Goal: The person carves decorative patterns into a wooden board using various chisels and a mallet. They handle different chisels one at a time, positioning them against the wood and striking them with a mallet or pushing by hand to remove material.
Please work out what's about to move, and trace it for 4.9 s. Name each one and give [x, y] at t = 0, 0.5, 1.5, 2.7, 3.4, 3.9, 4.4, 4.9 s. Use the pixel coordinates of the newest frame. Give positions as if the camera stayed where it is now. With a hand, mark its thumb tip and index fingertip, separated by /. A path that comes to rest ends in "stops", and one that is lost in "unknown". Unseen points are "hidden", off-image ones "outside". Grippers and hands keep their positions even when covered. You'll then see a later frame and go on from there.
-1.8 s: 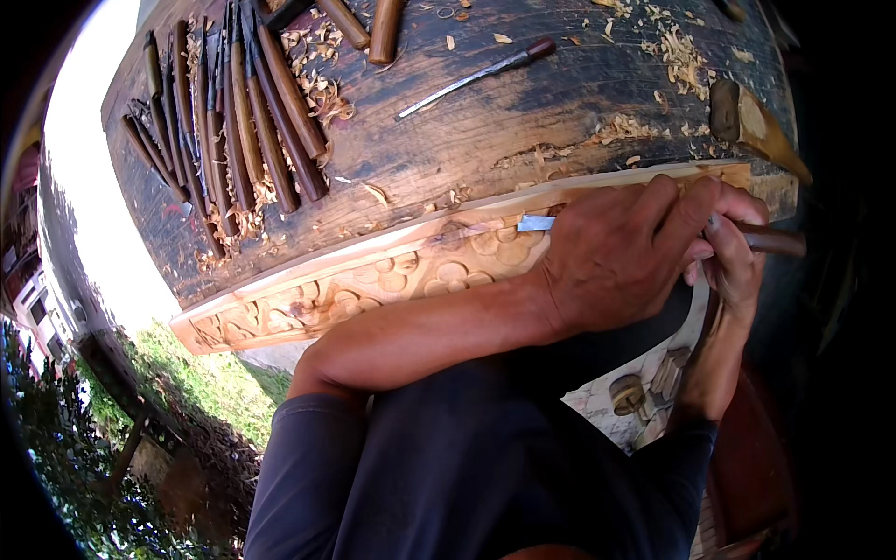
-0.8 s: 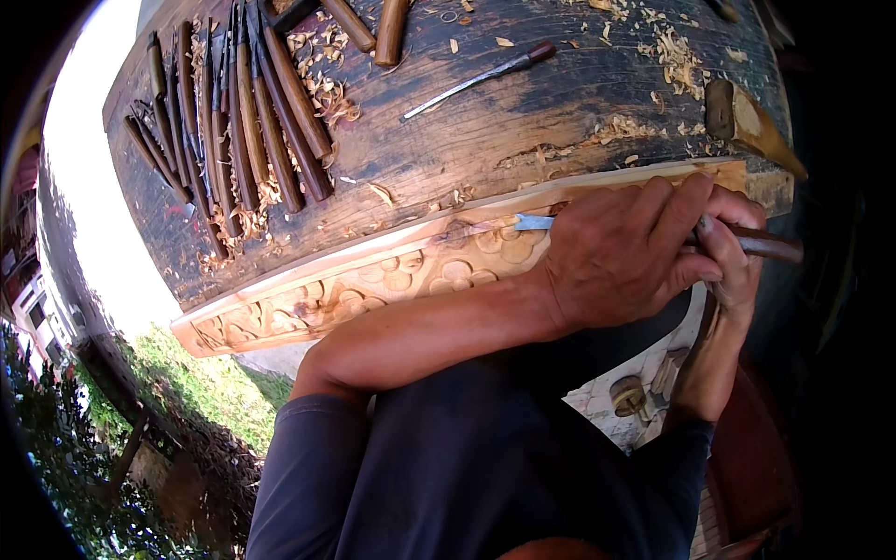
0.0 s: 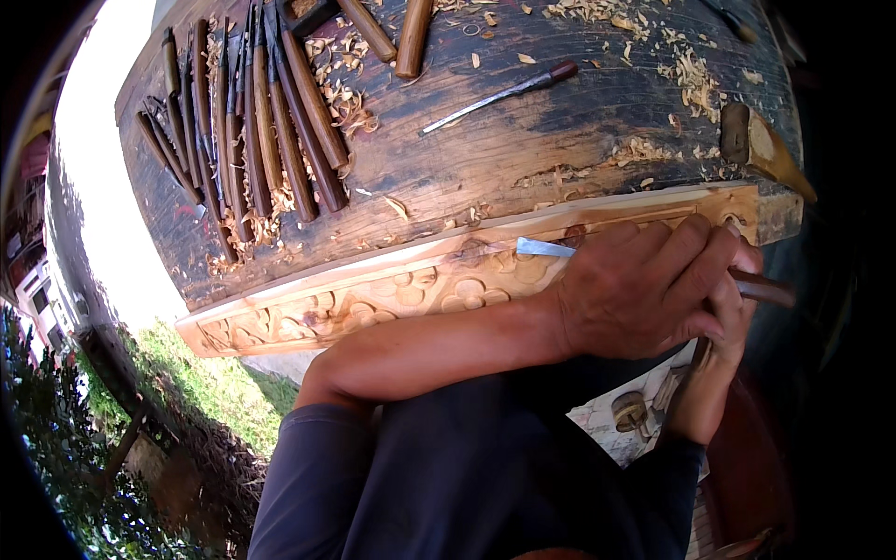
long flat chisel with dark wooden handle: [658, 267] [648, 272] [656, 332] [597, 367] [607, 357] [614, 357] [545, 378] [506, 394]
left hand: [726, 330]/[730, 227] [718, 324]/[722, 233] [666, 398]/[717, 326] [591, 442]/[627, 367] [620, 418]/[608, 364] [618, 425]/[647, 365] [535, 461]/[595, 367] [503, 472]/[575, 373]
right hand: [702, 264]/[696, 257] [695, 275]/[694, 262] [685, 354]/[688, 334] [591, 386]/[613, 369] [602, 380]/[627, 363] [628, 378]/[632, 359] [539, 390]/[558, 377] [490, 417]/[526, 382]

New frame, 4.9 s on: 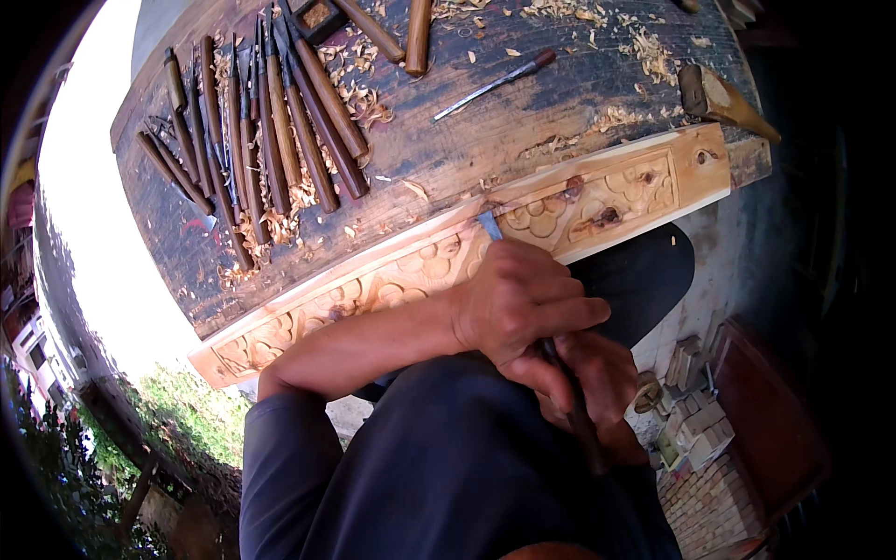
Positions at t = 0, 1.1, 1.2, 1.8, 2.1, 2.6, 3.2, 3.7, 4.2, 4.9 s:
long flat chisel with dark wooden handle: [546, 340] [676, 323] [679, 313] [493, 63] [411, 1] [663, 288] [449, 312] [405, 320] [395, 328] [393, 318]
carved wooden board: [455, 252] [437, 225] [418, 237] [394, 263] [394, 261] [403, 254] [433, 258] stops
left hand: [558, 419]/[603, 309] [482, 282]/[463, 192] [455, 297]/[431, 216] [451, 311]/[434, 276] [457, 313]/[443, 278] [492, 294]/[502, 267] [465, 299]/[502, 247] [391, 327]/[448, 258] [378, 348]/[441, 264] [376, 360]/[433, 276]
right hand: [535, 366]/[562, 326] [671, 330]/[686, 304] [678, 323]/[688, 295] [462, 62]/[438, 35] [369, 2]/[370, 4] [603, 233]/[645, 231] [383, 369]/[404, 351] [349, 409]/[371, 375] [353, 411]/[365, 376] [344, 392]/[364, 360]

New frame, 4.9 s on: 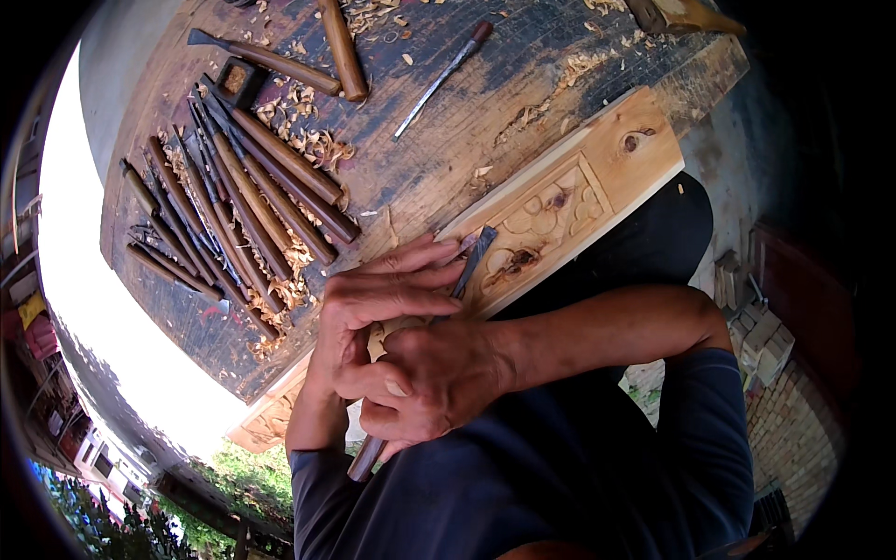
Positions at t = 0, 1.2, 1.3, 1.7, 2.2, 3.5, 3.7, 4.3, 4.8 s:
long flat chisel with dark wooden handle: [424, 350] [434, 333] [436, 346] [435, 357] [432, 356] [434, 361] [435, 360] [431, 356] [462, 333]
left hand: [412, 403]/[449, 298] [407, 395]/[463, 294] [399, 402]/[461, 302] [382, 404]/[446, 313] [414, 407]/[442, 313] [415, 379]/[434, 319] [424, 379]/[437, 319] [418, 375]/[434, 320] [413, 321]/[431, 276]
right hand: [396, 434]/[405, 401] [393, 427]/[403, 389] [402, 438]/[407, 399] [411, 459]/[415, 415] [406, 452]/[413, 412] [409, 444]/[419, 414] [417, 453]/[419, 414] [406, 447]/[418, 410] [411, 383]/[434, 379]

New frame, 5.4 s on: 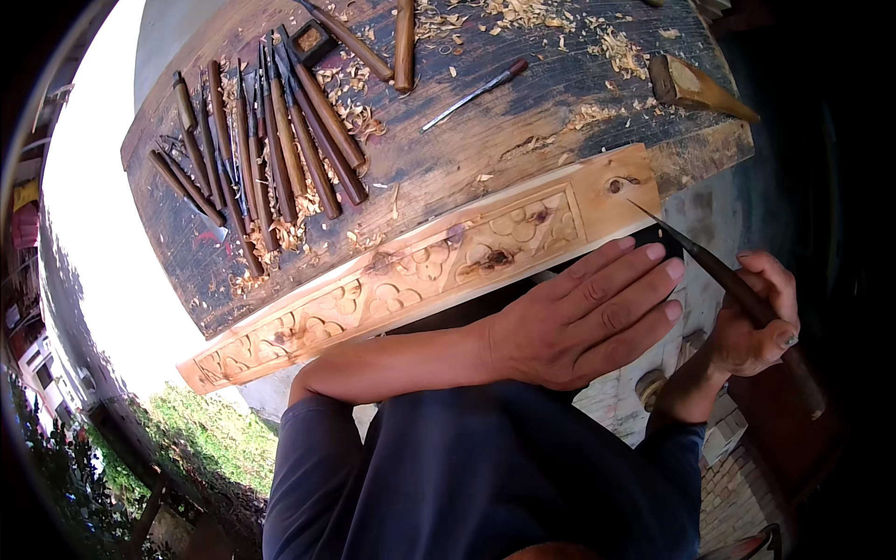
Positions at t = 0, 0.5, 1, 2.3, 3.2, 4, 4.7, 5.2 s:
long flat chisel with dark wooden handle: [735, 287] [627, 233] [621, 221] [620, 219] [609, 213] [603, 216] [605, 225] [596, 214]
left hand: [637, 324]/[664, 297] [630, 247]/[658, 187] [628, 234]/[648, 168] [633, 236]/[655, 175] [627, 222]/[631, 161] [632, 225]/[636, 163] [633, 238]/[642, 177] [628, 221]/[625, 158]
right hand: [796, 334]/[749, 250] [694, 241]/[647, 226] [668, 208]/[638, 210] [664, 210]/[639, 206] [648, 198]/[628, 209] [649, 199]/[627, 210] [653, 208]/[629, 211] [640, 192]/[617, 206]

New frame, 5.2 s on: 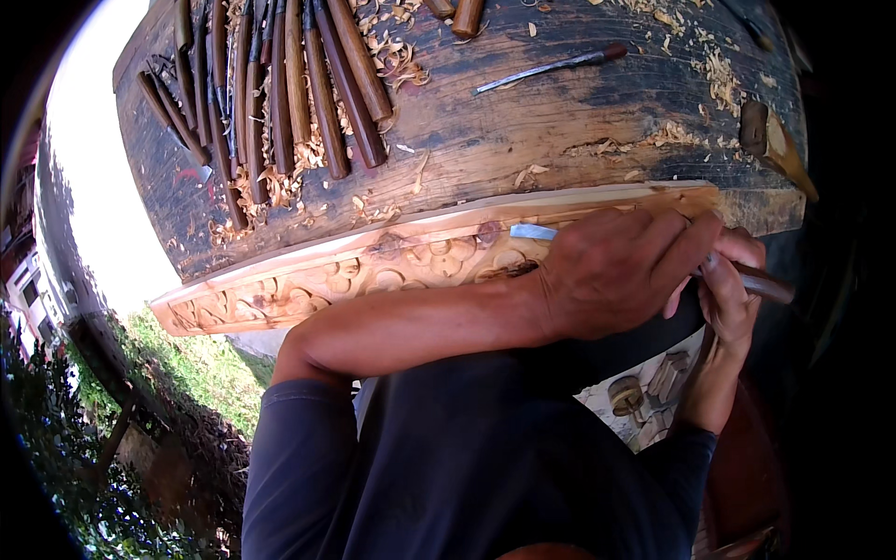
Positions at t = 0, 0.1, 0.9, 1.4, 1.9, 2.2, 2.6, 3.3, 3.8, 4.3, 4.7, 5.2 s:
long flat chisel with dark wooden handle: [655, 255] [652, 252] [657, 261] [650, 252] [651, 271] [658, 276] [655, 266] [659, 287] [654, 276] [664, 280] [653, 262] [644, 313]
left hand: [684, 275]/[713, 214] [683, 271]/[710, 209] [683, 283]/[719, 223] [682, 278]/[707, 208] [673, 292]/[715, 238] [674, 301]/[721, 250] [679, 289]/[717, 227] [673, 310]/[721, 268] [671, 295]/[715, 241] [679, 300]/[723, 250] [682, 280]/[716, 218] [671, 332]/[715, 317]
right hand: [710, 253]/[677, 251] [707, 250]/[674, 248] [710, 267]/[682, 253] [701, 260]/[680, 241] [698, 292]/[678, 273] [706, 294]/[682, 284] [706, 278]/[684, 258] [707, 302]/[684, 294] [699, 280]/[675, 278] [710, 290]/[687, 279] [703, 263]/[677, 256] [688, 374]/[680, 326]

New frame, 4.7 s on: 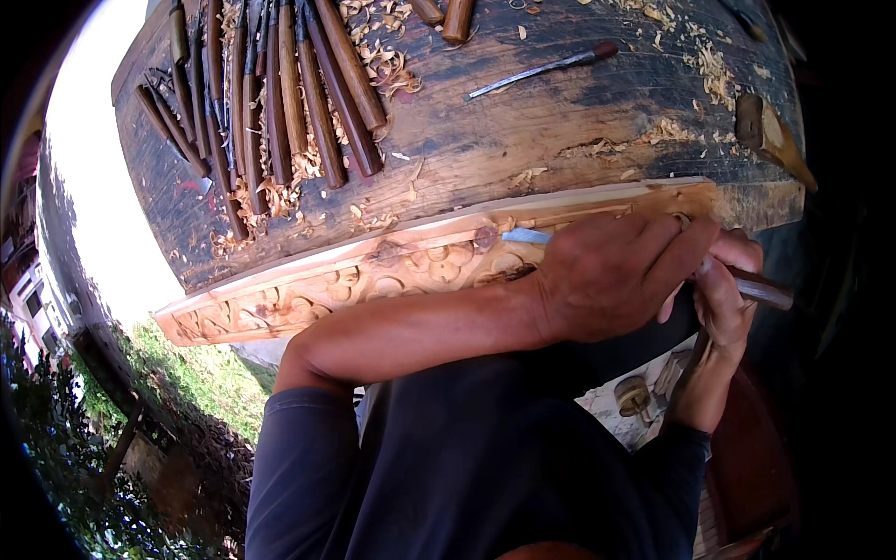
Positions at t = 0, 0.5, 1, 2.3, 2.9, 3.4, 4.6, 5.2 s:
long flat chisel with dark wooden handle: [651, 260] [644, 312] [574, 410] [526, 376] [529, 379] [530, 369] [548, 371] [537, 369]
left hand: [681, 278]/[712, 214] [671, 330]/[714, 313] [561, 344]/[600, 337] [526, 311]/[528, 293] [518, 307]/[535, 290] [500, 309]/[529, 288] [509, 321]/[561, 300] [494, 318]/[539, 295]
right hand: [701, 260]/[675, 254] [690, 372]/[681, 323] [564, 426]/[588, 412] [524, 400]/[539, 367] [525, 396]/[543, 369] [526, 395]/[539, 364] [537, 413]/[554, 379] [535, 384]/[546, 354]

